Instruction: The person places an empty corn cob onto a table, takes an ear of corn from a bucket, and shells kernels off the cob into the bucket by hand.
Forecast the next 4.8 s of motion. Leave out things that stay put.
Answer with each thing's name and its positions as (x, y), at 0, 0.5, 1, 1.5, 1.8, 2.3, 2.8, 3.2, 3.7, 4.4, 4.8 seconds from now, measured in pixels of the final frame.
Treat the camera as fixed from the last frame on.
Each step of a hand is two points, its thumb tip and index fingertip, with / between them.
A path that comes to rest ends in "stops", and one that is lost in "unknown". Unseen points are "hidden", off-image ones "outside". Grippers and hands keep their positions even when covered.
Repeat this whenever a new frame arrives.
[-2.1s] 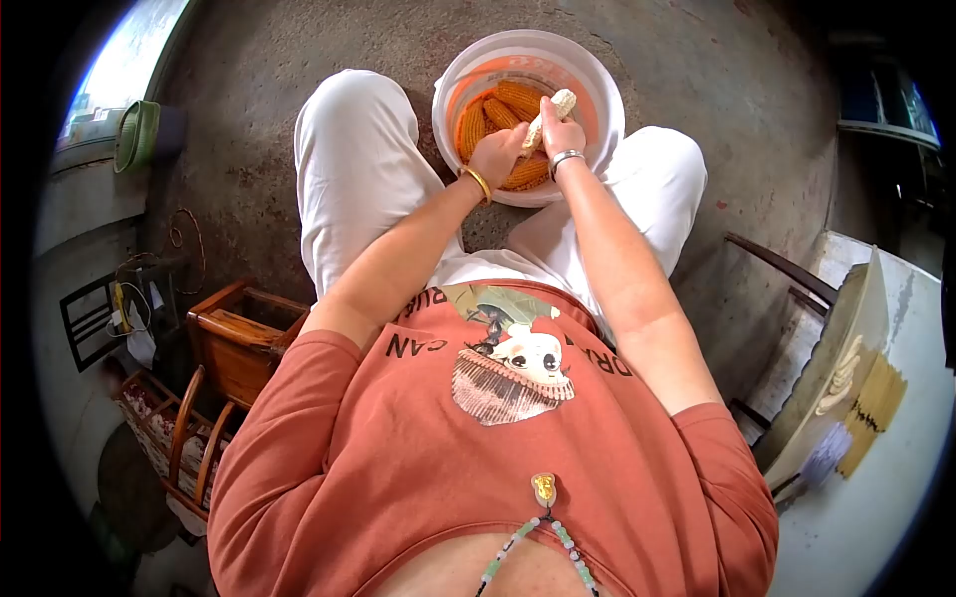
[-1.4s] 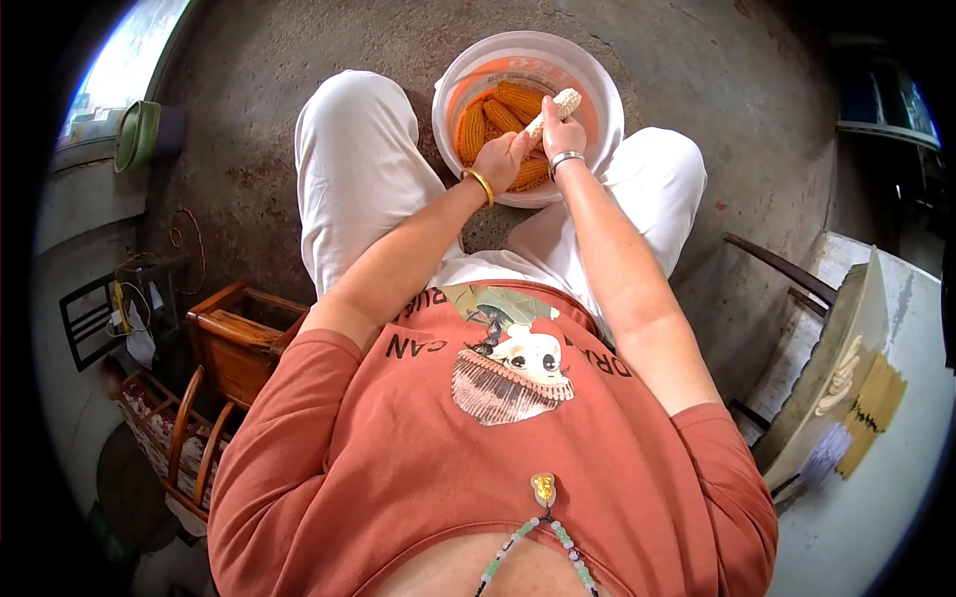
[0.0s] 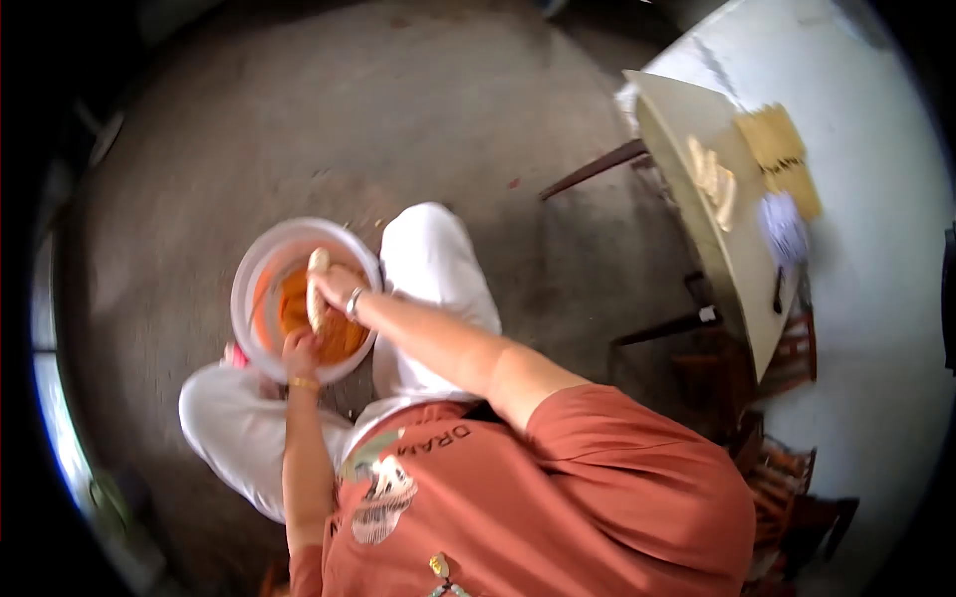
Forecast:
empty white corn cob: (317, 290) (573, 128) (732, 181) (727, 183) hidden hidden hidden hidden hidden hidden hidden
yellow ear of corn: (351, 324) (351, 324) (351, 324) (351, 324) (351, 324) (351, 324) (351, 324) (352, 318) (320, 310) (301, 338) (305, 339)
left hand: (308, 334)/(307, 328) (309, 340)/(310, 335) (310, 342)/(312, 337) (310, 341)/(311, 337) (313, 333)/(315, 330) (298, 338)/(294, 327) (306, 339)/(302, 327) (307, 333)/(306, 323) (318, 336)/(320, 327) (311, 348)/(298, 328) (323, 351)/(300, 326)
right hand: (309, 269)/(313, 281) (575, 112)/(571, 116) (729, 173)/(742, 184) (733, 179)/(737, 187) (730, 137)/(734, 141) (319, 265)/(319, 258) (346, 354)/(349, 350) (357, 358)/(361, 352) (302, 293)/(307, 285) (302, 306)/(306, 309) (290, 313)/(287, 320)

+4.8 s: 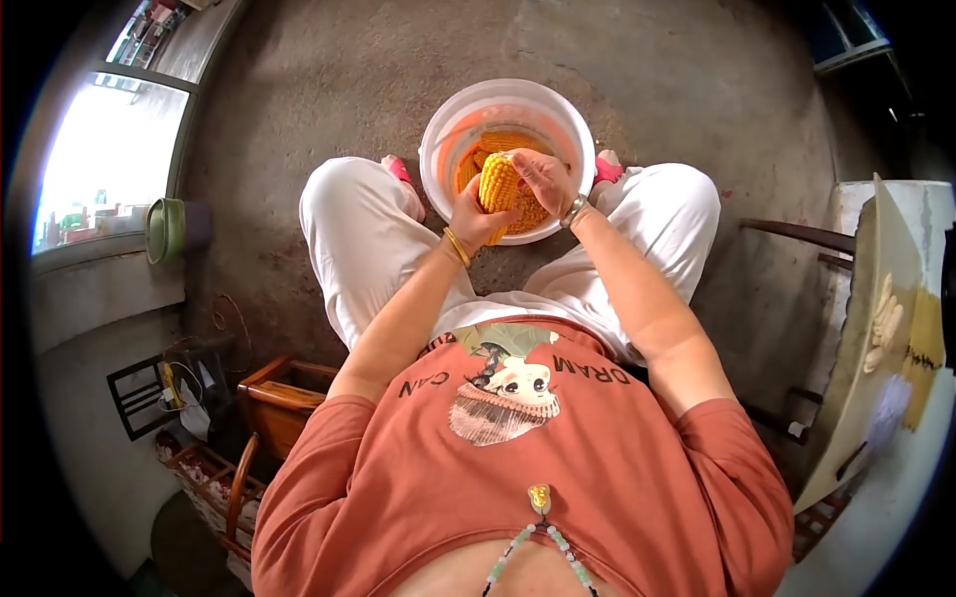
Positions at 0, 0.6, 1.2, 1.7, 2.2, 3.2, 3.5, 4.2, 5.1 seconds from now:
yellow ear of corn: (499, 193) (492, 191) (499, 195) (493, 193) (495, 195) (489, 207) stops
left hand: (518, 212)/(509, 176) (508, 211)/(491, 185) (510, 217)/(489, 188) (506, 210)/(486, 195) (510, 215)/(492, 189) (507, 221)/(503, 197) stops

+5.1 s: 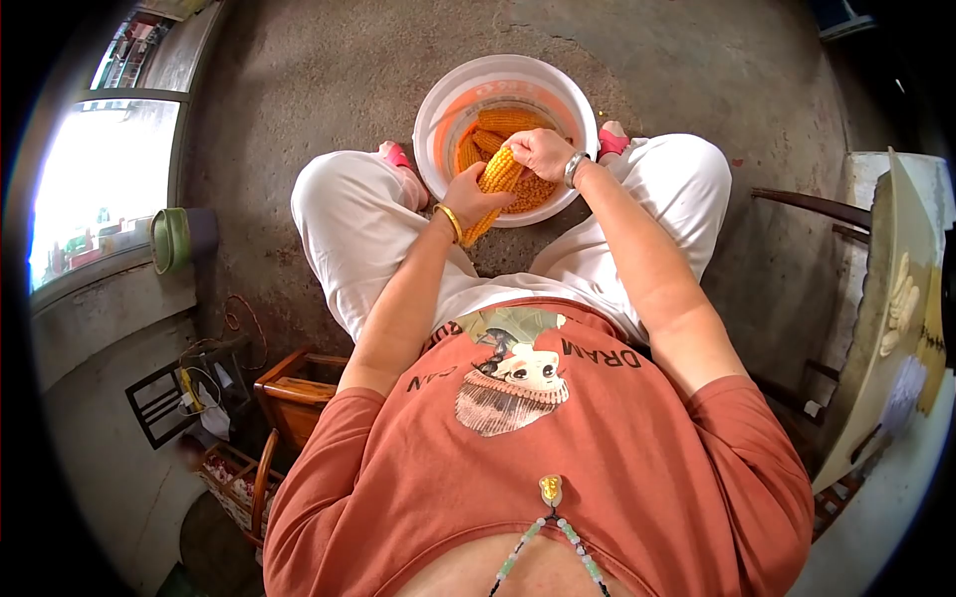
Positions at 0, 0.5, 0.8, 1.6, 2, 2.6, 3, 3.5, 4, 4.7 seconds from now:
right hand: (509, 151)/(506, 155) (512, 142)/(502, 148) (509, 147)/(499, 152) (512, 136)/(498, 146) (504, 145)/(486, 151) (499, 142)/(482, 154) (509, 129)/(484, 149) (501, 143)/(484, 153) (499, 146)/(479, 153) (498, 144)/(485, 158)

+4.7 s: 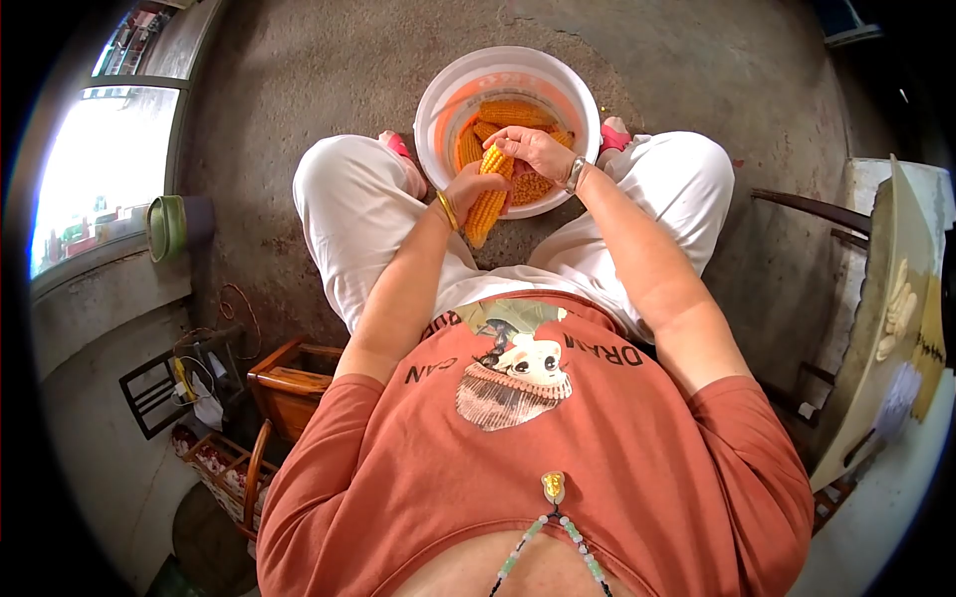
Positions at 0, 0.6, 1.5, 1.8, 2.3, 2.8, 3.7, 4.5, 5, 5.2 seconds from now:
yellow ear of corn: (487, 193) (489, 192) (491, 187) (494, 187) (493, 187) (493, 187) (497, 183) (504, 179) stops
left hand: (509, 184)/(513, 179) (509, 183)/(513, 182) (499, 160)/(506, 162) (519, 179)/(509, 169) (518, 182)/(511, 173) (518, 181)/(513, 171) (519, 184)/(498, 169) (521, 188)/(497, 172) stops
right hand: (501, 135)/(487, 149) (502, 137)/(491, 148) (503, 134)/(497, 144) (503, 133)/(503, 141) (501, 141)/(500, 148) (503, 141)/(501, 148) (505, 131)/(506, 150) (503, 138)/(506, 153) (513, 138)/(510, 148) (514, 133)/(511, 145)

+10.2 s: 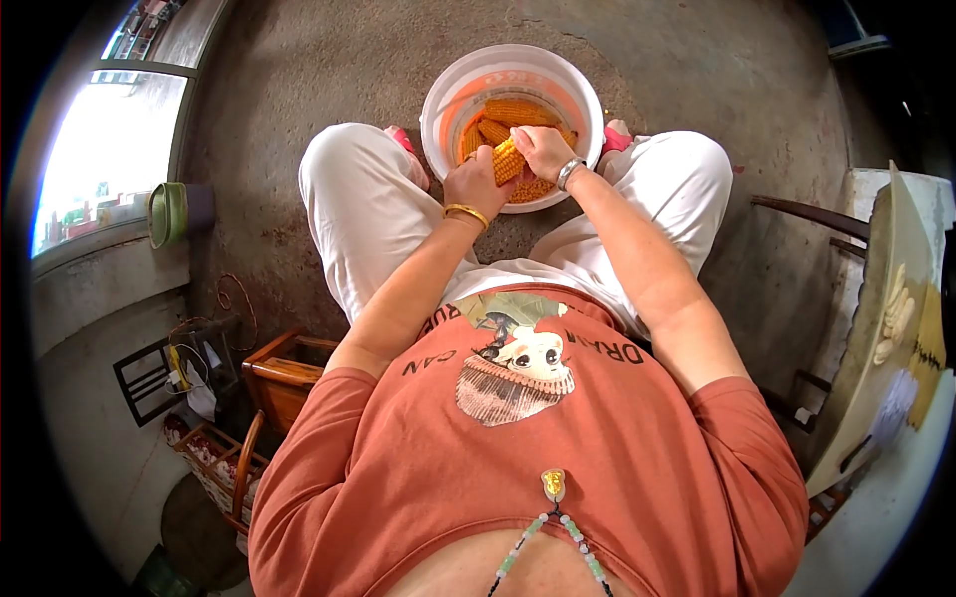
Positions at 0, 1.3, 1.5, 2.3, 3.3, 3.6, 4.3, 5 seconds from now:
left hand: (522, 179)/(489, 161) (526, 191)/(496, 177) (518, 186)/(489, 173) (521, 187)/(491, 175) (524, 189)/(493, 177) (517, 186)/(491, 173) (514, 186)/(494, 171) (517, 182)/(509, 168)

